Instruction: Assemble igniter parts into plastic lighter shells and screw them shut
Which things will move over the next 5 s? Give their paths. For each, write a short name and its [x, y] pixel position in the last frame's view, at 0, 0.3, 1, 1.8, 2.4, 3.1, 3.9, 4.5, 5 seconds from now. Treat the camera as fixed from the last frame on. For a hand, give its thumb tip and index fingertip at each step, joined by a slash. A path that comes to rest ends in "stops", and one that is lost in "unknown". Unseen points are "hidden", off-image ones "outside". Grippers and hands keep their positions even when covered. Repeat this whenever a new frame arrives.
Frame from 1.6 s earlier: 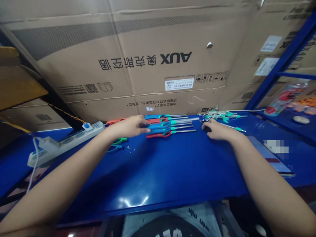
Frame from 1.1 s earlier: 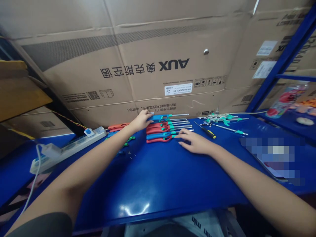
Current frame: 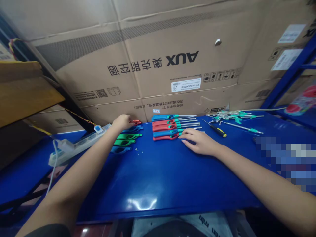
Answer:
red lighter shell half: [132, 122] [131, 123] [182, 158] [172, 152] [177, 163] [175, 162] [170, 163] stops
red lighter shell half: [132, 120] [131, 121] [182, 155] [173, 148] [168, 150] stops
metal nozzle tube with wires: hidden hidden hidden hidden hidden hidden [176, 146] [172, 156] [171, 158]
left hand: [135, 123]/[131, 122] [132, 122]/[130, 124] [179, 160]/[179, 160] [162, 157]/[164, 144] [172, 174]/[173, 160] [168, 167]/[169, 161] [164, 156]/[163, 145] [166, 160]/[169, 158] [169, 162]/[170, 160]
right hand: [184, 141]/[178, 140] [185, 141]/[179, 140] [183, 159]/[183, 159] [186, 144]/[192, 147] [211, 124]/[211, 124] [227, 118]/[228, 117] [181, 148]/[178, 146] [175, 158]/[172, 157] [178, 160]/[173, 161]

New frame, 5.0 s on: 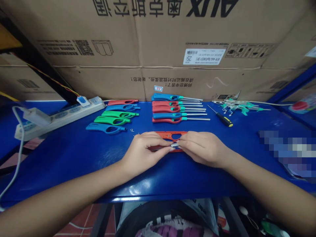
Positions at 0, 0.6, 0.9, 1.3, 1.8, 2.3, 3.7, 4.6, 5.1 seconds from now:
metal nozzle tube with wires: [176, 145] [180, 138] [186, 136] [192, 141] [191, 145] [190, 146] [185, 148] [181, 147] [181, 147]
left hand: [174, 149]/[175, 147] [173, 151]/[174, 135] [171, 144]/[174, 141] [170, 143]/[173, 140] [167, 143]/[171, 141] [167, 144]/[170, 143] [166, 143]/[168, 143] stops
right hand: [183, 147]/[178, 148] [184, 140]/[193, 145] [191, 138]/[204, 142] [193, 145]/[201, 147] [195, 147]/[195, 146] [193, 149]/[193, 149] [184, 153]/[179, 150] [180, 151]/[179, 149] [183, 150]/[180, 149]

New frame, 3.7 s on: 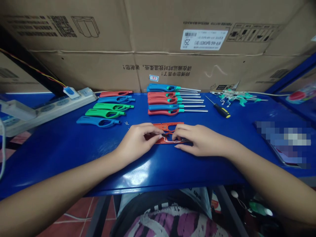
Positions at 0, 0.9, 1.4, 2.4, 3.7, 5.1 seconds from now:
metal nozzle tube with wires: [182, 140] [177, 139] [177, 139] [178, 141] [181, 137] [187, 136]
left hand: [161, 136]/[164, 136] [160, 136]/[163, 136] [160, 136]/[163, 135] [159, 139]/[161, 140] [162, 144]/[168, 138] [164, 145]/[168, 140]
right hand: [180, 145]/[175, 142] [176, 143]/[176, 141] [179, 142]/[176, 141] [177, 147]/[175, 147] [176, 139]/[176, 140] [173, 136]/[172, 138]

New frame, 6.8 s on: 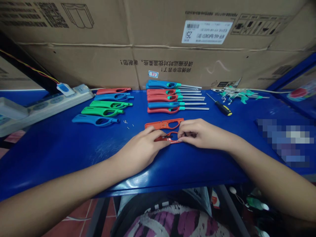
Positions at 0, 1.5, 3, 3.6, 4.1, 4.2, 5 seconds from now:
metal nozzle tube with wires: [188, 136] [197, 136] [197, 136] [197, 136] hidden hidden hidden
teal plastic trigger: hidden hidden [187, 125] [175, 135] [171, 136] stops
left hand: [162, 146]/[173, 143] [161, 143]/[169, 142] [168, 143]/[169, 143] [167, 143]/[167, 136] [167, 144]/[167, 137] [167, 143]/[167, 136] [168, 143]/[173, 134]

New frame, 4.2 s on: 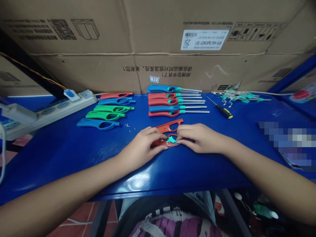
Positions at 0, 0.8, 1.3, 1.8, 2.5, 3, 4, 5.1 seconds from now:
red lighter shell half: [162, 142] [166, 143] stops
metal nozzle tube with wires: hidden hidden hidden hidden [186, 142] [188, 142] [190, 140] [205, 139]
left hand: [167, 146]/[168, 139] [168, 146]/[173, 137] [168, 147]/[174, 139] [163, 149]/[174, 139] [166, 148]/[168, 147] [167, 149]/[174, 146] [162, 151]/[171, 146] [163, 147]/[167, 144]
right hand: [179, 141]/[181, 144] [182, 144]/[181, 147] [181, 141]/[179, 145] [180, 142]/[179, 146] [183, 148]/[179, 146] [182, 147]/[180, 148] [188, 143]/[183, 146] [213, 102]/[207, 100]

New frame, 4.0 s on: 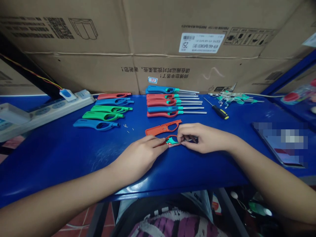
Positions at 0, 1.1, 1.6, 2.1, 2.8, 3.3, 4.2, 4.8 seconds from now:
metal nozzle tube with wires: [189, 140] [203, 139] [203, 139] [203, 139] [203, 139] [203, 139] [203, 139] hidden
small white igniter part with wire: hidden hidden hidden hidden [210, 78] [160, 131] [161, 131] [162, 134]
left hand: [160, 152]/[170, 147] [162, 147]/[166, 144] [160, 146]/[165, 146] [160, 146]/[165, 146] [162, 140]/[168, 126] [165, 132]/[165, 125] [167, 136]/[160, 135] [165, 137]/[164, 134]
right hand: [187, 143]/[181, 146] [210, 103]/[204, 101] [230, 95]/[232, 90] [224, 97]/[225, 93] [208, 82]/[202, 88] [166, 139]/[167, 135] [175, 148]/[174, 146] [171, 138]/[174, 138]

